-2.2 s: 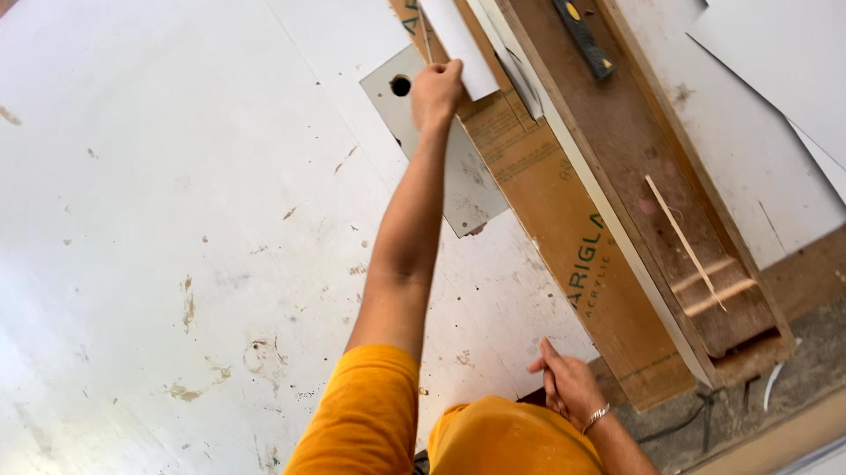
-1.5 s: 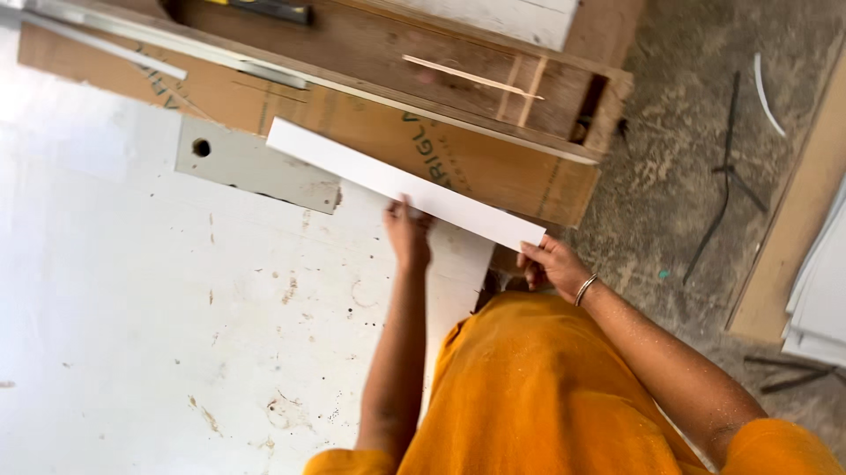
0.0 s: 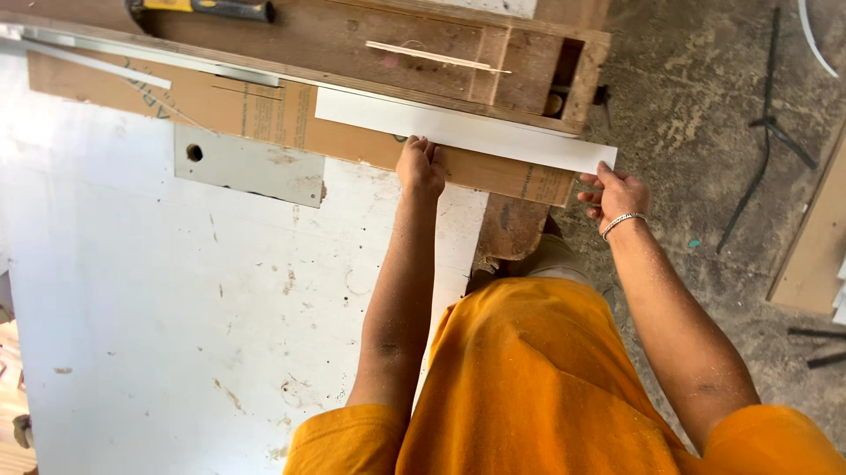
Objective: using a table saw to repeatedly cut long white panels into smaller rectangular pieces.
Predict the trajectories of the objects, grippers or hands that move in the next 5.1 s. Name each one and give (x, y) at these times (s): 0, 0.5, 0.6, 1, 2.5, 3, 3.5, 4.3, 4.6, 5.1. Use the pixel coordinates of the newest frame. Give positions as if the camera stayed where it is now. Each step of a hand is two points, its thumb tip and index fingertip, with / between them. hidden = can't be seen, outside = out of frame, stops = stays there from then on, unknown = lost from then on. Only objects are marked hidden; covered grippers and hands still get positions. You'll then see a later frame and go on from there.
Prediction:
long white panel strip: (465, 132) (431, 122) (425, 120) (388, 117) (256, 98) (208, 91) (168, 96) (253, 215) (345, 281) (579, 240)
left hand: (424, 142)/(421, 134) (398, 133)/(386, 129) (393, 132)/(379, 127) (364, 132)/(349, 121) (320, 121)/(309, 128) (294, 120)/(289, 118) (215, 117)/(215, 120) (355, 269)/(354, 268) (453, 354)/(440, 364) (400, 238)/(385, 230)
right hand: (604, 161)/(596, 172) (562, 156)/(559, 168) (556, 154)/(551, 167) (519, 148)/(515, 160) (357, 122)/(360, 117) (328, 122)/(333, 119) (424, 209)/(427, 206) (408, 230)/(419, 225) (340, 294)/(340, 292) (698, 223)/(681, 216)

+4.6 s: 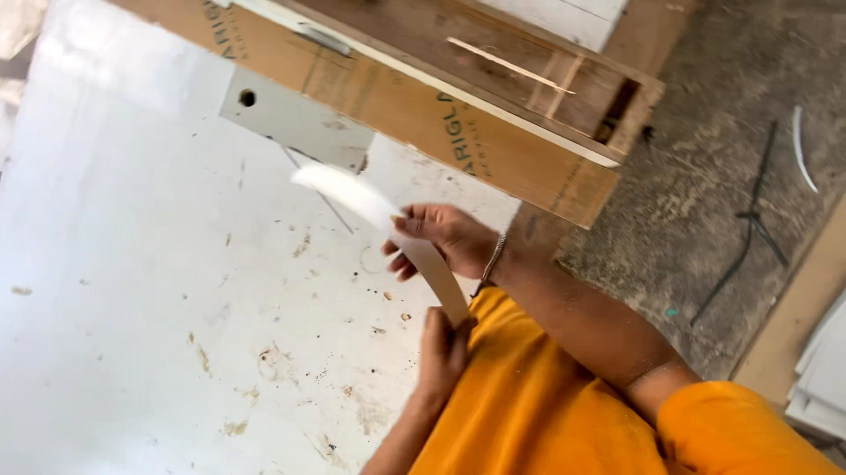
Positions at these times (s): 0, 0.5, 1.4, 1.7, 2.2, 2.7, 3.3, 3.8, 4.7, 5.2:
long white panel strip: (390, 222) (604, 241) (573, 151) (562, 145) (524, 128) (484, 109) (451, 92) (412, 70) (399, 66) (400, 68)
left hand: (468, 322)/(454, 329) (439, 205)/(422, 197) (576, 154)/(532, 126) (558, 142)/(517, 112) (520, 121)/(480, 108) (476, 103)/(443, 89) (450, 91)/(420, 85) (457, 101)/(421, 85) (441, 97)/(420, 83) (440, 96)/(417, 79)
right hand: (395, 221)/(390, 225) (714, 247)/(697, 241) (689, 195)/(689, 204) (676, 191)/(675, 197) (640, 181)/(633, 184) (603, 165)/(596, 167) (572, 147)/(566, 150) (542, 130)/(544, 136) (512, 119)/(517, 122) (532, 130)/(536, 134)

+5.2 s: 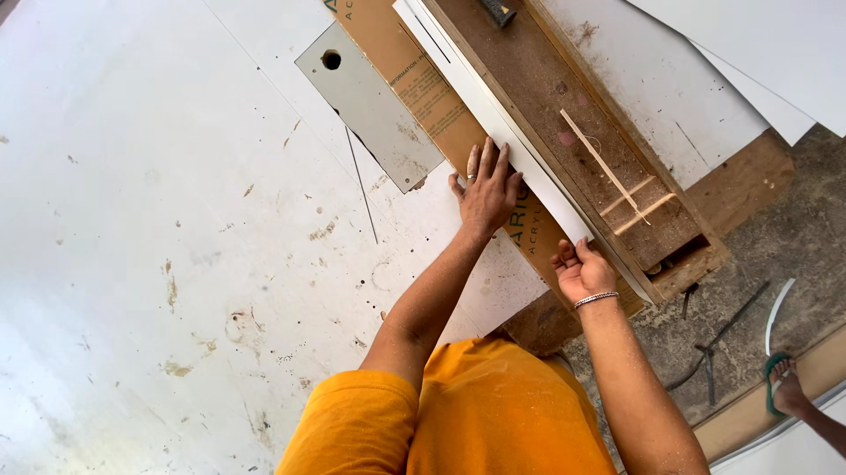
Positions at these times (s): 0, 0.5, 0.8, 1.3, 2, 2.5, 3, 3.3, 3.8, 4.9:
long white panel strip: (493, 123) (491, 122) (486, 112) (484, 109) (457, 79) (443, 66) (425, 40) (433, 53) (454, 81) (398, 26)
thin wooden push stick: (604, 166) (604, 166) (604, 166) (604, 166) (604, 166) (604, 166) (604, 166) (583, 153) (511, 128) (610, 142)
left hand: (519, 174)/(505, 146) (516, 160)/(492, 134) (517, 153)/(492, 131) (509, 153)/(491, 129) (499, 153)/(481, 127) (481, 132)/(477, 127) (483, 129)/(468, 113) (470, 117)/(469, 117) (461, 101)/(459, 107) outside/(352, 7)
right hand: (582, 238)/(584, 244) (582, 239)/(584, 244) (584, 228)/(578, 236) (579, 222)/(576, 230) (527, 179)/(535, 184) (500, 164)/(509, 160) (551, 158)/(552, 148) (600, 184)/(608, 182) (527, 141)/(533, 153) (602, 189)/(643, 155)

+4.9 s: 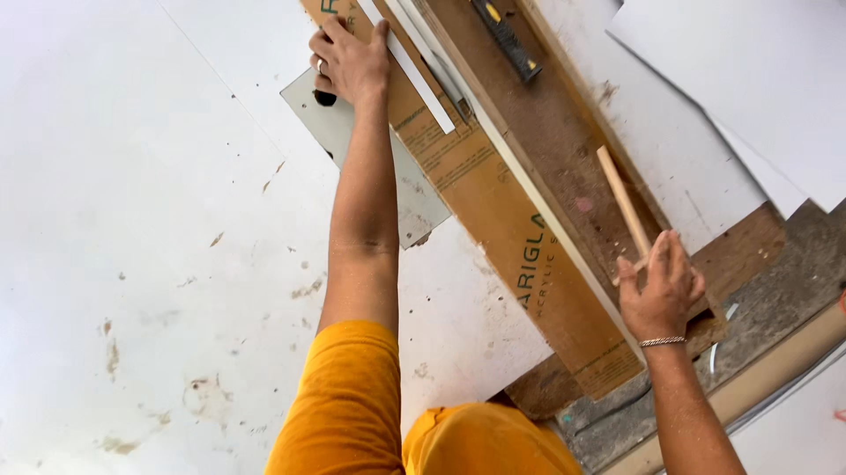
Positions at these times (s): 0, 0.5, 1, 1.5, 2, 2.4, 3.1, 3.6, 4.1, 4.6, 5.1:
long white panel strip: (400, 55) (325, 137) (391, 280) (564, 375) (625, 347) (616, 333) (581, 273) (570, 256) (535, 206) (512, 169) (502, 156)
left hand: (381, 23)/(346, 28) (347, 224)/(347, 214) (413, 291)/(398, 289) (540, 334)/(531, 331) (606, 337)/(584, 293) (609, 329)/(581, 280) (564, 257)/(533, 208) (558, 241)/(523, 194) (542, 225)/(524, 192) (537, 215)/(517, 185) (528, 205)/(510, 173)
right hand: (621, 263)/(665, 231) (625, 313)/(635, 293) (462, 381)/(468, 355) (627, 462)/(630, 459) (683, 425)/(670, 427) (678, 412)/(664, 416) (642, 369)/(641, 370) (632, 350)/(624, 350) (612, 327)/(614, 325) (587, 282)/(575, 278) (562, 244)/(553, 241)

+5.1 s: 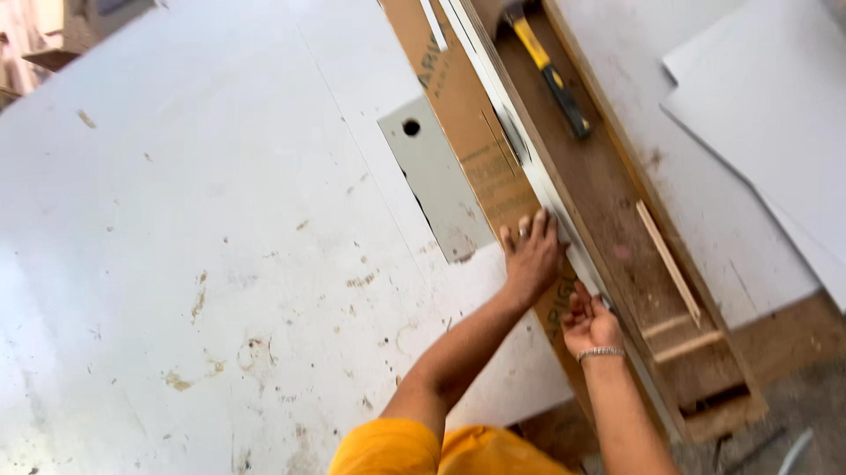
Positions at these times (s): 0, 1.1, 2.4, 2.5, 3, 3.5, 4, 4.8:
long white panel strip: (550, 205) (543, 185) (514, 133) (513, 134) (517, 138) (532, 159) (533, 148) hidden
thin wooden push stick: (669, 263) (669, 263) (669, 263) (669, 263) (668, 255) (675, 250) (575, 224) (612, 118)
left hand: (566, 247)/(554, 217) (561, 255)/(552, 212) (541, 235)/(544, 204) (543, 241)/(545, 207) (549, 213)/(543, 212) (549, 202)/(543, 205) (547, 202)/(546, 196) (421, 254)/(418, 265)
right hand: (596, 296)/(589, 291) (573, 250)/(569, 253) (550, 229)/(550, 215) (555, 243)/(556, 228) (662, 280)/(676, 268) (686, 285)/(691, 282) (590, 249)/(585, 232) (623, 174)/(637, 166)

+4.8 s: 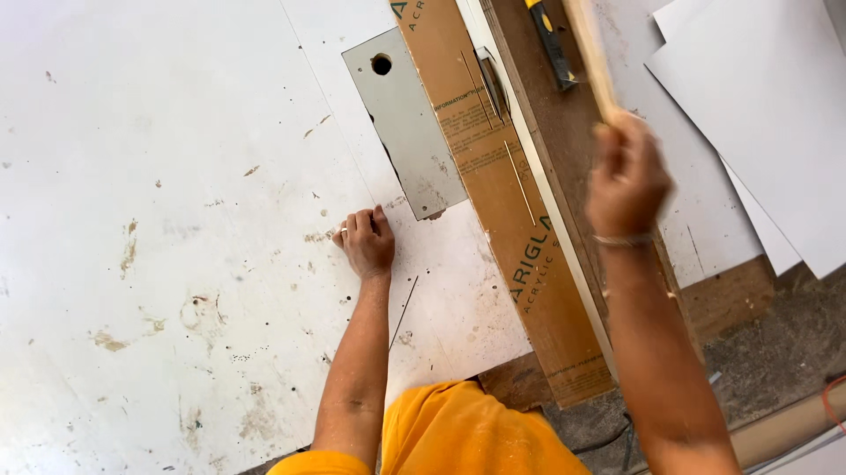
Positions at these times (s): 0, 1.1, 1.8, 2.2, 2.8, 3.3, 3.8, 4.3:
thin wooden push stick: (595, 63) (608, 215) stops
large white rectangular panel: (767, 119) (767, 119) (735, 161) (815, 224) (556, 339) (496, 317) (493, 306) (477, 270)
left hand: (380, 207)/(376, 219) (415, 440)/(412, 436) (498, 450)/(488, 444) (568, 430)/(555, 445) (464, 337)/(502, 329) (439, 320)/(434, 310) (463, 326)/(428, 305) (450, 288)/(404, 273)
right hand: (603, 127)/(618, 119) (437, 310)/(447, 279) (838, 230)/(838, 257) outside outside outside/(538, 464) (527, 470)/(516, 474) (516, 441)/(503, 449)

